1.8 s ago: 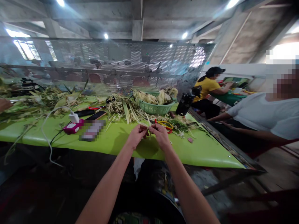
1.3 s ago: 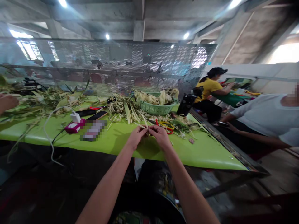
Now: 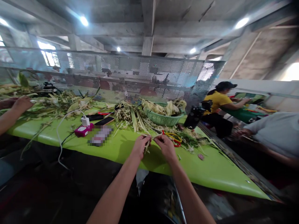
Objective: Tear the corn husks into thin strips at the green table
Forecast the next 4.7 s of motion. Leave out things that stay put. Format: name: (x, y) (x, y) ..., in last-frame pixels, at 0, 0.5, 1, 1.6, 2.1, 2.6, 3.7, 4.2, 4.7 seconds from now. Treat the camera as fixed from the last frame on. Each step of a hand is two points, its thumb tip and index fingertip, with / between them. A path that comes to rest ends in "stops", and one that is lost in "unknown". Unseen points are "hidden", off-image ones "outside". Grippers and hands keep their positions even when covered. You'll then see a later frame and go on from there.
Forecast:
left hand: (151, 136)/(149, 138) (157, 140)/(155, 141) (153, 137)/(150, 138) (152, 136)/(149, 137) (154, 139)/(152, 136) (154, 141)/(152, 136) (157, 141)/(154, 142) (152, 136)/(150, 139) (155, 143)/(154, 143)

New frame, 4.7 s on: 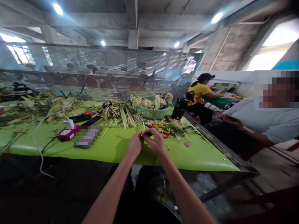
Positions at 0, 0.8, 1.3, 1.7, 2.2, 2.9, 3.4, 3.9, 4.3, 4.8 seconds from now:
left hand: (145, 136)/(144, 137) (142, 132)/(141, 134) (142, 134)/(141, 133) (140, 130)/(138, 135) (143, 132)/(141, 134) (142, 132)/(140, 133) (142, 134)/(139, 134) (142, 135)/(140, 133) stops

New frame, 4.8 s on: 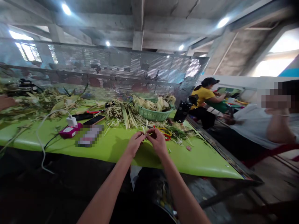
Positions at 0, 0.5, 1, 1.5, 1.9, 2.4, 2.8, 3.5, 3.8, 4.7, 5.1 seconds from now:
small bundle of corn husk strips: (145, 135) (147, 134) (145, 135) (144, 136) (144, 136) (143, 137) (142, 138) (141, 139) (141, 139) (141, 137) (140, 139)
left hand: (146, 136)/(146, 137) (147, 135)/(147, 139) (148, 135)/(145, 139) (146, 135)/(144, 139) (144, 137)/(142, 141) (143, 140)/(142, 141) stops
right hand: (146, 134)/(148, 133) (148, 134)/(148, 132) (149, 133)/(148, 132) (147, 135)/(147, 136) (147, 135)/(147, 137) (145, 137)/(146, 139) (145, 137)/(146, 137) (144, 137)/(143, 139) (146, 137)/(142, 136) (144, 137)/(145, 135) (144, 139)/(142, 138)

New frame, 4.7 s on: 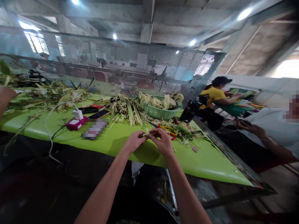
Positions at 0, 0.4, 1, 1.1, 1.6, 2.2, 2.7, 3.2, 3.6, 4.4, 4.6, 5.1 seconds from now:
small bundle of corn husk strips: (147, 134) (145, 137) (145, 133) (145, 133) (143, 131) (147, 134) (146, 134) (151, 135) (153, 137) (149, 133) stops
left hand: (149, 138)/(147, 139) (150, 139)/(148, 141) (148, 133)/(147, 134) (147, 133)/(147, 135) (144, 129)/(145, 131) (148, 130)/(147, 133) (148, 130)/(147, 133) (153, 135)/(152, 138) (158, 140)/(157, 142) (150, 132)/(149, 130) (148, 131)/(145, 130) (149, 131)/(146, 130)
right hand: (150, 135)/(150, 133) (149, 137)/(147, 136) (151, 133)/(150, 132) (151, 133)/(151, 134) (154, 131)/(155, 128) (150, 135)/(150, 137) (151, 134)/(152, 136) (157, 130)/(157, 132) (155, 132)/(154, 134) (158, 130)/(161, 128) (154, 133)/(154, 133) (150, 134)/(150, 134)

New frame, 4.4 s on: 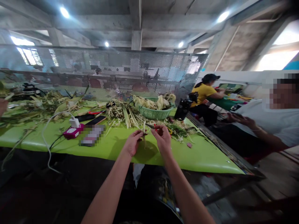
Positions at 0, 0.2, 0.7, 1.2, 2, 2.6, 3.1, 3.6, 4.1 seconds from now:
small bundle of corn husk strips: (144, 133) (143, 133) (143, 132) (141, 132) (143, 133) (147, 134) (150, 136) (148, 136) (146, 134)
left hand: (144, 132)/(144, 131) (142, 131)/(140, 131) (143, 132)/(141, 131) (142, 130)/(141, 131) (144, 132)/(144, 132) (148, 135)/(147, 136) (150, 137)/(151, 138) (151, 138)/(151, 141) (148, 134)/(148, 135)
right hand: (152, 130)/(155, 128) (148, 133)/(148, 133) (145, 135)/(145, 134) (145, 138)/(143, 139) (147, 133)/(147, 133) (149, 132)/(150, 133) (153, 130)/(154, 133) (148, 133)/(149, 134) (152, 129)/(152, 127)

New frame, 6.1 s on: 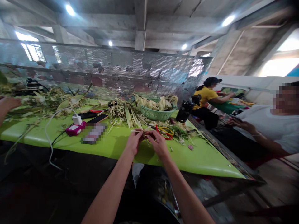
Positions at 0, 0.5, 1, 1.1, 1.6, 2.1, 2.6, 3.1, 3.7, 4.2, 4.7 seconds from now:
left hand: (144, 131)/(141, 131) (147, 132)/(145, 131) (145, 132)/(143, 132) (145, 131)/(142, 132) (148, 133)/(146, 134) (150, 134)/(147, 136) (147, 132)/(145, 133) (147, 133)/(146, 133) (147, 133)/(145, 135) (150, 136)/(148, 139) (151, 135)/(148, 137)
right hand: (148, 137)/(145, 135) (148, 136)/(149, 136) (148, 135)/(148, 135) (148, 135)/(148, 135) (151, 133)/(152, 135) (152, 131)/(153, 133) (147, 136)/(148, 136) (147, 137)/(148, 138) (149, 134)/(150, 135) stops

